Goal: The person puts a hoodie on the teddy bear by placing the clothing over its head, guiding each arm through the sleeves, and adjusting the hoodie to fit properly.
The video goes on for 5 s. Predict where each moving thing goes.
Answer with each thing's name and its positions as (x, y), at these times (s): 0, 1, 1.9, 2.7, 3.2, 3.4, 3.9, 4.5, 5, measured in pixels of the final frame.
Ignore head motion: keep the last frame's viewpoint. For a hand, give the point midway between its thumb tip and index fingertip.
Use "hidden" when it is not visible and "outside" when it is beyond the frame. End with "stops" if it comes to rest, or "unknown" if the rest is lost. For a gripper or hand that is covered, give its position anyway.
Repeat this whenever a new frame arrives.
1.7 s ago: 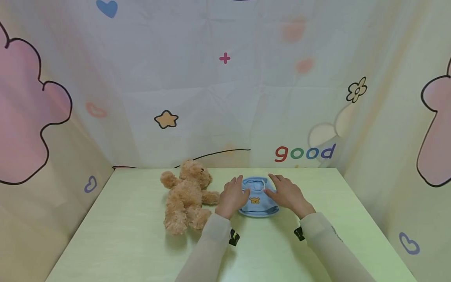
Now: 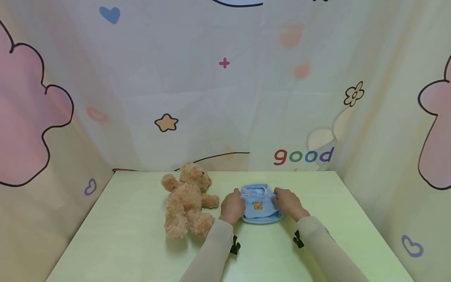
brown teddy bear: (187, 199) (187, 199) (187, 199) (187, 199) (187, 199) (187, 199) (187, 199) (187, 207) (204, 211)
small light blue hoodie: (259, 204) (261, 188) (233, 175) (210, 170) (198, 177) (196, 180) (194, 182) (194, 184) (207, 187)
left hand: (243, 195) (247, 172) (218, 159) (197, 155) (188, 158) (186, 163) (182, 169) (182, 173) (192, 180)
right hand: (272, 194) (273, 177) (251, 165) (231, 162) (220, 171) (219, 176) (216, 183) (214, 191) (227, 189)

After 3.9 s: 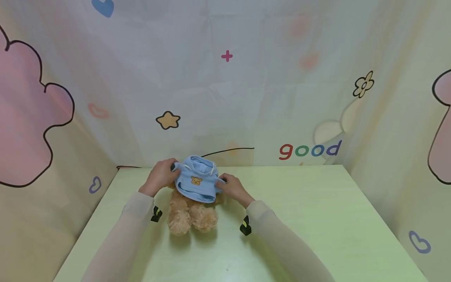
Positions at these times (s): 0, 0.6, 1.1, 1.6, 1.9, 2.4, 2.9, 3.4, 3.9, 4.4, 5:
brown teddy bear: (190, 204) (190, 207) (208, 211) (228, 213) (234, 215) (231, 215) (238, 213) stops
small light blue hoodie: (197, 179) (198, 181) (211, 184) (229, 187) (233, 188) stops
left hand: (185, 166) (185, 170) (196, 177) (213, 183) (216, 185) (214, 177) (224, 194) (221, 201) (221, 199) (223, 193) (227, 184)
right hand: (220, 179) (218, 187) (232, 186) (249, 185) (254, 185) (252, 185) (251, 182) (251, 200) (249, 199) (249, 193) (245, 183)

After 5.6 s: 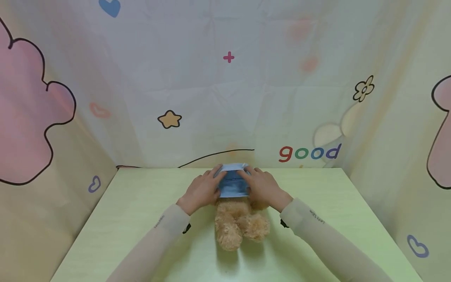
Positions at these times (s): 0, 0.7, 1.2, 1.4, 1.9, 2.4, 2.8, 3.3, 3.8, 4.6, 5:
small light blue hoodie: (233, 181) (234, 175) (234, 170) (236, 168) (240, 161) (241, 158) (241, 160) (241, 162) (241, 158) (242, 162) (241, 165)
left hand: (226, 177) (228, 170) (228, 167) (229, 164) (234, 157) (235, 153) (236, 156) (237, 158) (235, 157) (237, 167) (242, 174)
right hand: (243, 178) (245, 173) (245, 169) (246, 167) (250, 160) (249, 157) (250, 158) (251, 159) (252, 160) (255, 170) (254, 176)

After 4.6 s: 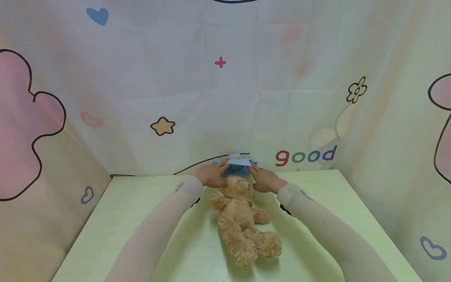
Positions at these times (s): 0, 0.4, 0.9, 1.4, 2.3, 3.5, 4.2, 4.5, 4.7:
brown teddy bear: (237, 218) (237, 218) (232, 214) (228, 212) stops
small light blue hoodie: (237, 165) (236, 169) (233, 172) (230, 172) (231, 175) (229, 178) stops
left hand: (232, 171) (237, 178) (230, 184) (226, 185) (228, 186) (225, 187) (225, 185) (223, 190) (222, 192)
right hand: (251, 174) (249, 180) (240, 182) (237, 180) (235, 185) (240, 186) (243, 186) (244, 188) (246, 190)

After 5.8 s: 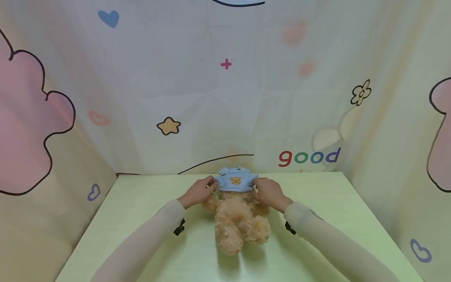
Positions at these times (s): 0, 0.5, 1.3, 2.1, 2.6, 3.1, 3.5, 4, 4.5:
brown teddy bear: (235, 211) (235, 212) (234, 213) (228, 210) (225, 211) (228, 214) (228, 219) (236, 223) (238, 223)
small light blue hoodie: (235, 179) (234, 179) (237, 173) (235, 169) (245, 175) (249, 182) (247, 187) (241, 189) (235, 187)
left hand: (221, 183) (222, 186) (224, 183) (224, 175) (229, 172) (227, 177) (228, 185) (234, 189) (230, 197)
right hand: (252, 186) (245, 187) (247, 184) (243, 181) (239, 187) (242, 196) (243, 201) (244, 188) (241, 190)

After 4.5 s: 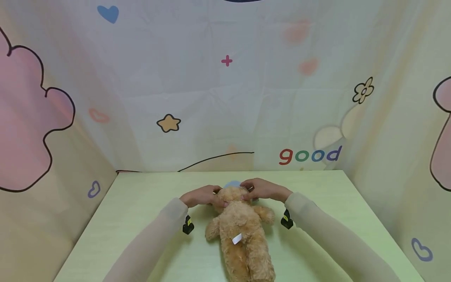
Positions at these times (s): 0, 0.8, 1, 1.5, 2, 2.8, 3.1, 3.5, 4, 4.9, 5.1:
brown teddy bear: (238, 221) (241, 222) (243, 222) (239, 215) (230, 217) (231, 212) (232, 215) (230, 216) (230, 216) (230, 226) (231, 226)
left hand: (230, 195) (232, 194) (232, 194) (230, 185) (221, 189) (225, 190) (226, 190) (226, 189) (227, 191) (223, 213) (223, 211)
right hand: (242, 188) (245, 192) (247, 194) (248, 188) (238, 191) (239, 188) (241, 189) (241, 188) (241, 192) (243, 212) (243, 211)

